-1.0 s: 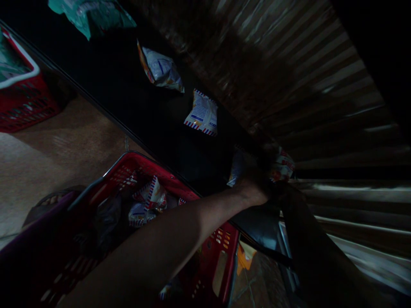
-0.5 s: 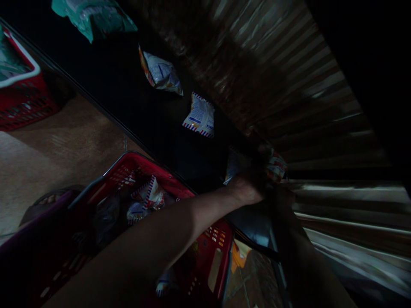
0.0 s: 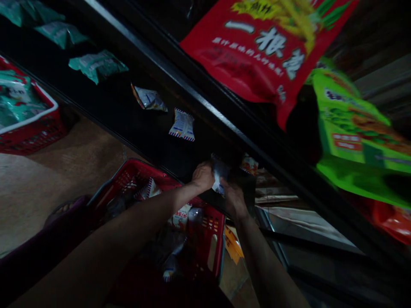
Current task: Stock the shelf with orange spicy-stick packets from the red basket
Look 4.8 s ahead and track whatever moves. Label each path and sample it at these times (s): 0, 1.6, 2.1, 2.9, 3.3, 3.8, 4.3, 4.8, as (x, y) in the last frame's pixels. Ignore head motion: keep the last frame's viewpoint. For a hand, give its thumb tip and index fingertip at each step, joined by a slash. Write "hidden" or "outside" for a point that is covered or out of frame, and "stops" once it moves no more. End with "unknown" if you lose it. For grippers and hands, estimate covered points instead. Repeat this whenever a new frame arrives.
white snack packet with striped edges: (219, 175) (287, 296) (271, 286) (264, 290) (265, 289) (258, 285) (246, 258) (246, 235)
left hand: (213, 174)/(218, 165) outside/(297, 287) (286, 277)/(260, 240) (271, 271)/(246, 266) (299, 306)/(262, 267) (274, 290)/(249, 278) (240, 243)/(229, 243) (233, 226)/(226, 228)
right hand: (221, 177)/(221, 173) (320, 287)/(297, 246) (317, 293)/(290, 261) (312, 267)/(279, 240) (292, 248)/(275, 233) (287, 248)/(273, 235) (286, 248)/(270, 240) (240, 272)/(238, 262)

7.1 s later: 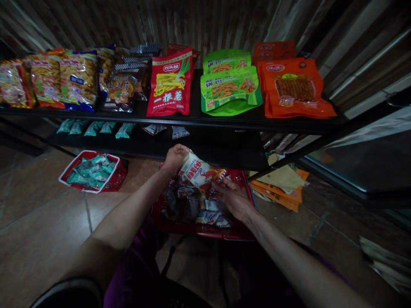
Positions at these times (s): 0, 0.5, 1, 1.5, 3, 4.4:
white snack packet with striped edges: (201, 173) (203, 175) (215, 163) (209, 162) (207, 163) (201, 167)
left hand: (190, 150)/(187, 152) (191, 152)/(189, 153) (200, 156)/(199, 157) (201, 153)/(202, 155) (191, 144)/(193, 151) (191, 150)/(189, 153)
right hand: (212, 183)/(212, 180) (219, 176)/(222, 179) (223, 172)/(227, 176) (209, 184)/(206, 187) (216, 172)/(220, 175) (212, 175)/(212, 181)

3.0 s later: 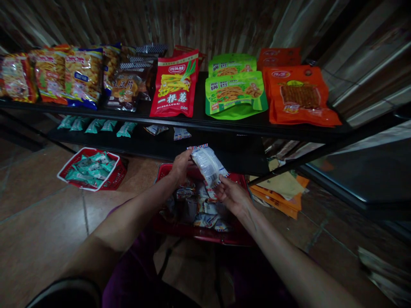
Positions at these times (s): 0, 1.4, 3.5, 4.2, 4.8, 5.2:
white snack packet with striped edges: (209, 166) (203, 170) (205, 173) (204, 173) (196, 175) (204, 176)
left hand: (193, 147)/(195, 153) (193, 152)/(191, 155) (188, 157)/(187, 159) unknown
right hand: (217, 176)/(222, 179) (213, 178)/(213, 184) (223, 173)/(227, 169) (219, 176)/(226, 161) (200, 199)/(198, 175) (209, 186)/(205, 168)

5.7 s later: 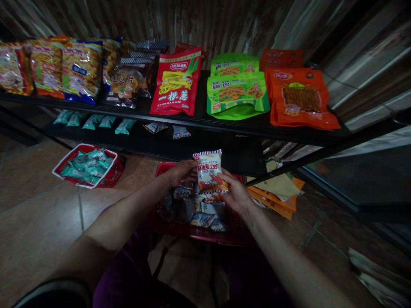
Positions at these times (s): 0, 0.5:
white snack packet with striped edges: (209, 174) (202, 167)

